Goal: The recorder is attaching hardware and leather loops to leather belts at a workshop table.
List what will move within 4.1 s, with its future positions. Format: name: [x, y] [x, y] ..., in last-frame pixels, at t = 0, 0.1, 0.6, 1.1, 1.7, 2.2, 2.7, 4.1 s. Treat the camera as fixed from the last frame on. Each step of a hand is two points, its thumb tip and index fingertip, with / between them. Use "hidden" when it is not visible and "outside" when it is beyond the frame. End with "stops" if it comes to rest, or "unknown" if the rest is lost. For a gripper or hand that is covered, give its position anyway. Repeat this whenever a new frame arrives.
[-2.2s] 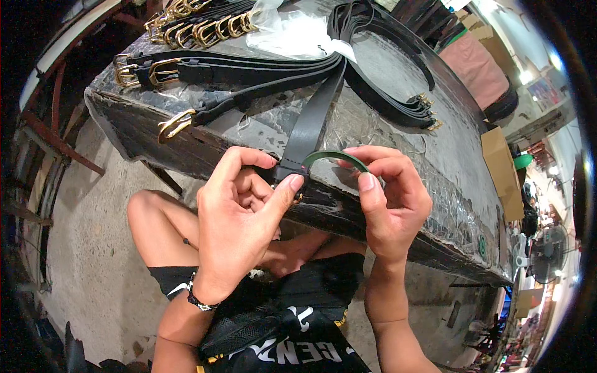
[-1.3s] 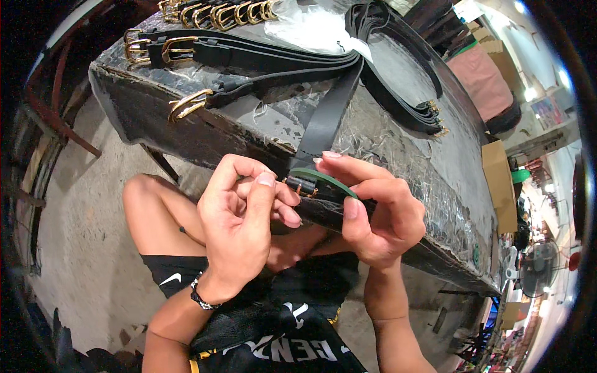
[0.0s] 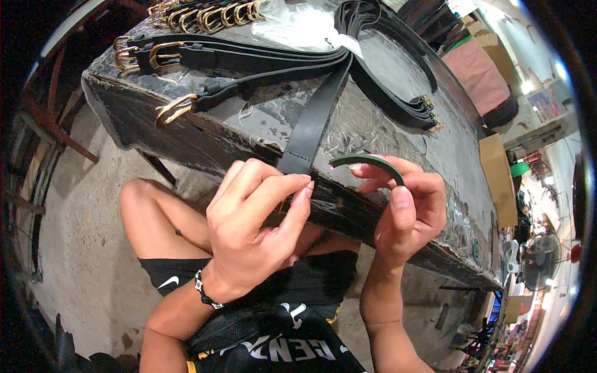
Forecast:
curved green mosquito coil piece: [370, 159] [363, 161] [342, 177] [338, 175] [350, 165] [343, 171] [343, 170] [376, 132]
black leather belt with gold buckle: [314, 117] [312, 117] [312, 117] [311, 118] [315, 117] [320, 118] [319, 117] [266, 77]
black leather belt with gold buckle: [257, 81] [257, 81] [257, 81] [257, 81] [257, 81] [257, 81] [257, 81] [252, 68]
left hand: [299, 188]/[302, 178] [298, 188]/[299, 181] [281, 188]/[281, 181] [283, 186]/[282, 181] [286, 185]/[285, 181] [288, 183]/[288, 179] [285, 182]/[285, 180] [190, 99]/[202, 75]
right hand: [398, 188]/[398, 179] [391, 191]/[392, 181] [367, 195]/[370, 189] [363, 193]/[367, 187] [383, 183]/[385, 176] [373, 187]/[376, 178] [369, 187]/[373, 178] [405, 150]/[396, 155]

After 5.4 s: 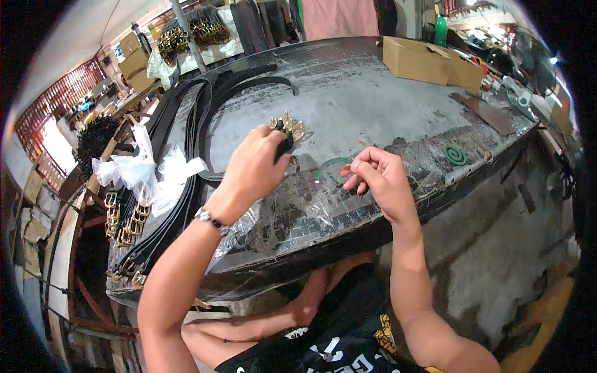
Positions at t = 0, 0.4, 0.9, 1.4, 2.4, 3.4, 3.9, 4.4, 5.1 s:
curved green mosquito coil piece: [332, 162] [340, 157] [382, 118] [340, 145] [274, 241] [256, 269] [256, 268] [265, 245] [272, 264]
black leather belt with gold buckle: hidden [252, 175] [240, 201] [226, 240] [226, 234] [228, 241] [228, 239] [230, 233] [229, 233]
left hand: [283, 156]/[281, 139] [306, 147]/[304, 132] [319, 192]/[325, 184] [235, 314]/[236, 298] [237, 286]/[231, 282] [242, 296]/[236, 291] [241, 296]/[235, 291] [257, 274]/[247, 285] [246, 288]/[249, 288]
right hand: [354, 162]/[351, 168] [362, 156]/[360, 164] [393, 134]/[387, 138] [363, 149]/[359, 150] [294, 234]/[294, 227] [280, 268]/[276, 263] [281, 267]/[276, 263] [288, 255]/[285, 248] [294, 264]/[290, 259]

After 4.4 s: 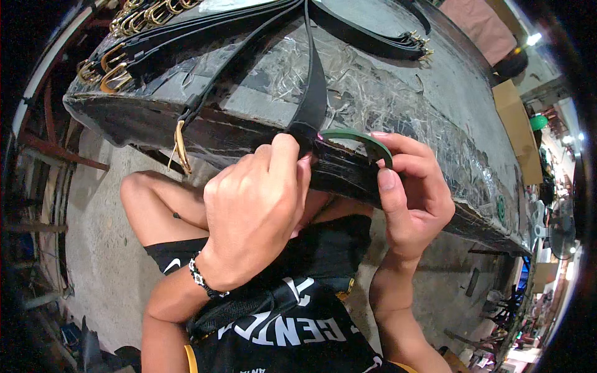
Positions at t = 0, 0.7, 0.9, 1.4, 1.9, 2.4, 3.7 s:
curved green mosquito coil piece: [359, 136] [341, 163] [337, 163] [351, 156] [333, 133] [332, 134] [394, 193]
left hand: [306, 162]/[284, 168] [279, 172]/[281, 174] [281, 171]/[282, 178] [279, 172]/[280, 177] [277, 174]/[277, 179] [277, 175]/[277, 181] [294, 164]/[284, 159]
right hand: [381, 169]/[386, 160] [370, 183]/[376, 175] [365, 186]/[371, 176] [371, 181]/[378, 172] [360, 162]/[368, 155] [359, 163]/[367, 156] [427, 195]/[428, 178]

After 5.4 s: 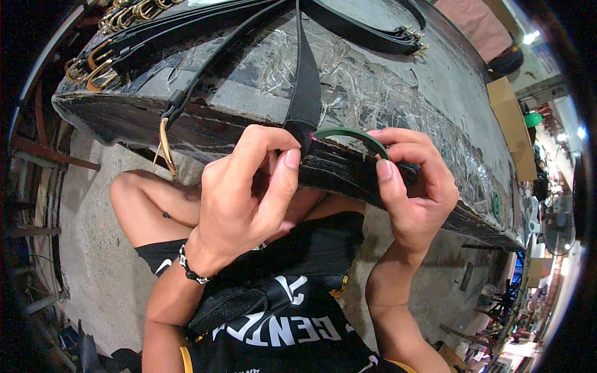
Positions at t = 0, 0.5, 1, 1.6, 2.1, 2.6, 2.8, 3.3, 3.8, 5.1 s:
curved green mosquito coil piece: [354, 133] [367, 130] [439, 112] [368, 156] [387, 128] [302, 110] [295, 112] [296, 112] [332, 107] [328, 117]
black leather belt with gold buckle: [307, 75] [309, 77] [313, 77] [276, 72] [272, 65] [271, 67] [268, 68] [267, 66] [266, 68] [275, 70]
left hand: [292, 154]/[291, 144] [263, 139]/[268, 150] [318, 145]/[342, 175] [270, 175]/[250, 179] [252, 158]/[247, 135] [233, 137]/[238, 141] [230, 142]/[234, 145] [230, 143]/[233, 147] [256, 140]/[247, 148] [272, 151]/[267, 162]
right hand: [381, 160]/[387, 156] [394, 161]/[397, 155] [444, 154]/[438, 144] [405, 167]/[410, 159] [411, 154]/[413, 145] [341, 134]/[345, 127] [332, 133]/[338, 128] [330, 134]/[338, 126] [362, 136]/[367, 130] unknown

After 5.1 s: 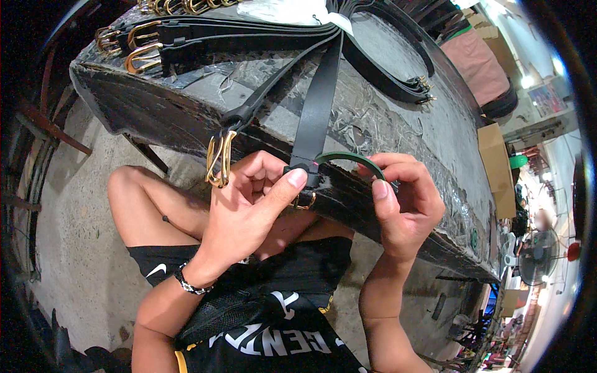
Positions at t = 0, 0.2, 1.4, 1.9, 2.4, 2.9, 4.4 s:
curved green mosquito coil piece: [354, 156] [353, 157] [361, 198] [329, 188] [326, 186] [347, 183] [345, 190]
left hand: [302, 177]/[292, 186] [301, 177]/[292, 184] [274, 194]/[274, 191] [275, 199]/[273, 196] [273, 199]/[273, 199] [275, 208]/[265, 205] [292, 197]/[293, 189]

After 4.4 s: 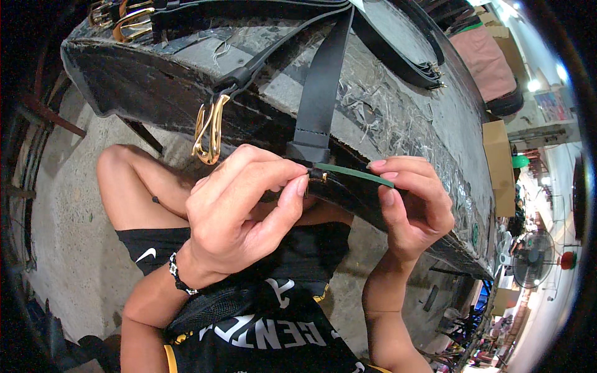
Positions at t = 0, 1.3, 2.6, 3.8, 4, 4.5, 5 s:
curved green mosquito coil piece: [354, 173] [432, 127] [480, 162] [407, 187] [388, 191] [397, 166] [360, 156]
black leather belt with gold buckle: [273, 50] [253, 11] [289, 18] stops
black leather belt with gold buckle: [321, 86] [244, 29] [264, 54] stops
left hand: [295, 176]/[297, 167] [130, 51]/outside [423, 88]/[450, 73] [303, 173]/[288, 174] [303, 158]/[293, 148] [305, 161]/[304, 153] [304, 167]/[302, 166]
right hand: [379, 186]/[391, 176] [446, 155]/[441, 153] [474, 181]/[469, 178] [438, 198]/[436, 189] [417, 194]/[415, 185] [422, 185]/[421, 178] [384, 180]/[394, 174]

